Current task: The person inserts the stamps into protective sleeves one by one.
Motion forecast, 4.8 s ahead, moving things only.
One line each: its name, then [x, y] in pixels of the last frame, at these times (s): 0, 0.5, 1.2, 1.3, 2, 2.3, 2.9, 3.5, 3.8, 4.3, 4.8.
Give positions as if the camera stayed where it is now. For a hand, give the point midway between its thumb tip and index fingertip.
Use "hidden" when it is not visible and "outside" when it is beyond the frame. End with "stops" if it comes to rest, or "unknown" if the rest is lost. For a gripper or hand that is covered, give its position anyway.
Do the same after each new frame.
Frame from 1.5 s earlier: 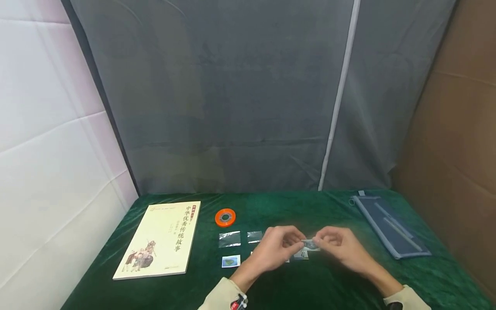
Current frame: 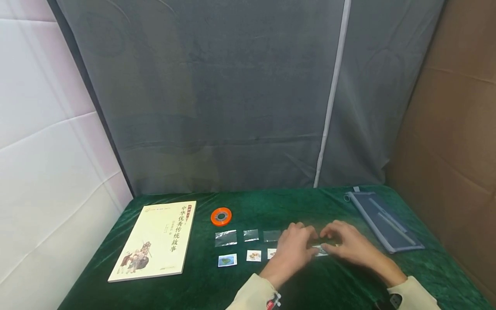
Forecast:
white, green and blue stamp: [296, 251] [296, 251] [296, 250] [296, 250] [295, 243] [291, 243] [287, 242] [293, 242] [293, 244] [292, 243] [289, 248]
clear plastic sleeve: [291, 235] [291, 235] [291, 237] [291, 238] [291, 235] [284, 237] [277, 243] [281, 246] stops
left hand: [304, 242] [280, 229] [279, 232] [279, 233] [280, 231] [273, 231] [265, 240] [268, 246] stops
right hand: [309, 241] [297, 241] [287, 249] [286, 249] [286, 243] [282, 242] [277, 242] [282, 243] [282, 244] [282, 244] [280, 250]

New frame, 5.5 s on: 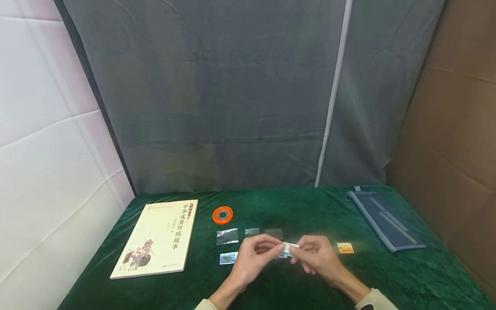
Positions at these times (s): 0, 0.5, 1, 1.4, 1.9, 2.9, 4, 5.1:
white, green and blue stamp: [289, 249] [287, 246] [286, 249] [286, 252] [285, 252] [289, 259] [301, 250] [300, 250]
clear plastic sleeve: [285, 248] [285, 246] [285, 249] [285, 252] [285, 252] [289, 259] [300, 250] [298, 250]
left hand: [273, 244] [270, 242] [271, 244] [272, 246] [273, 246] [278, 252] [286, 245] [275, 235]
right hand: [282, 252] [283, 246] [282, 249] [282, 251] [281, 252] [280, 251] [292, 243] [289, 242]

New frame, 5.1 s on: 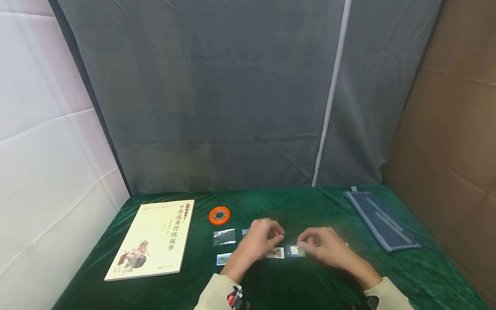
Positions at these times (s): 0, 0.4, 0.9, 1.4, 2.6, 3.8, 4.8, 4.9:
white stamp with dark brown picture: [275, 252] [275, 252] [273, 252] [273, 247] [288, 239] [285, 244] stops
clear plastic sleeve: [271, 234] [271, 234] [270, 234] [269, 236] [274, 247] stops
left hand: [272, 235] [260, 231] [260, 233] [262, 232] [262, 247] stops
right hand: [286, 242] [270, 250] [265, 252] [264, 244] [280, 240] [278, 245] [277, 249] [277, 250]

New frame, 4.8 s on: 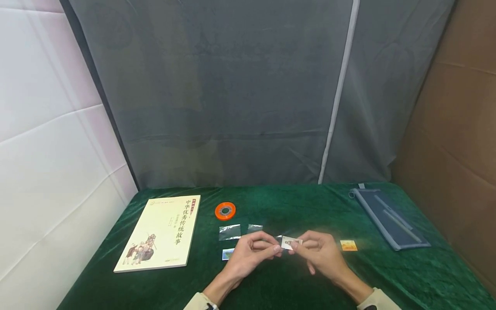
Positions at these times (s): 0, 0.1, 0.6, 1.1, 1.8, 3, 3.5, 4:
white stamp with dark brown picture: [290, 244] [290, 244] [289, 243] [287, 246] [284, 246] [279, 247] stops

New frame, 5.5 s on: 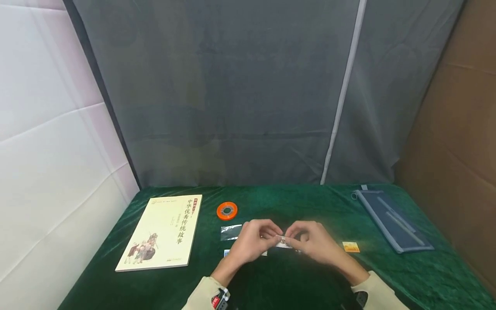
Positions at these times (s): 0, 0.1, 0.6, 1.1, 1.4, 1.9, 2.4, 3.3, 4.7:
white stamp with orange-brown picture: [264, 253] [264, 253] [264, 253] [264, 253] [264, 253] [264, 253] [259, 251] [284, 243] [296, 252]
small clear plastic sleeve: [257, 230] [257, 230] [257, 230] [257, 230] [257, 230] [257, 230] [257, 231] [267, 232] [283, 256]
left hand: [271, 236] [271, 238] [269, 245] [270, 245] [267, 240] [248, 224] [247, 228] [257, 229] [273, 258]
right hand: [274, 238] [274, 240] [273, 245] [272, 246] [272, 244] [256, 244] [250, 247] [273, 239] [286, 251]

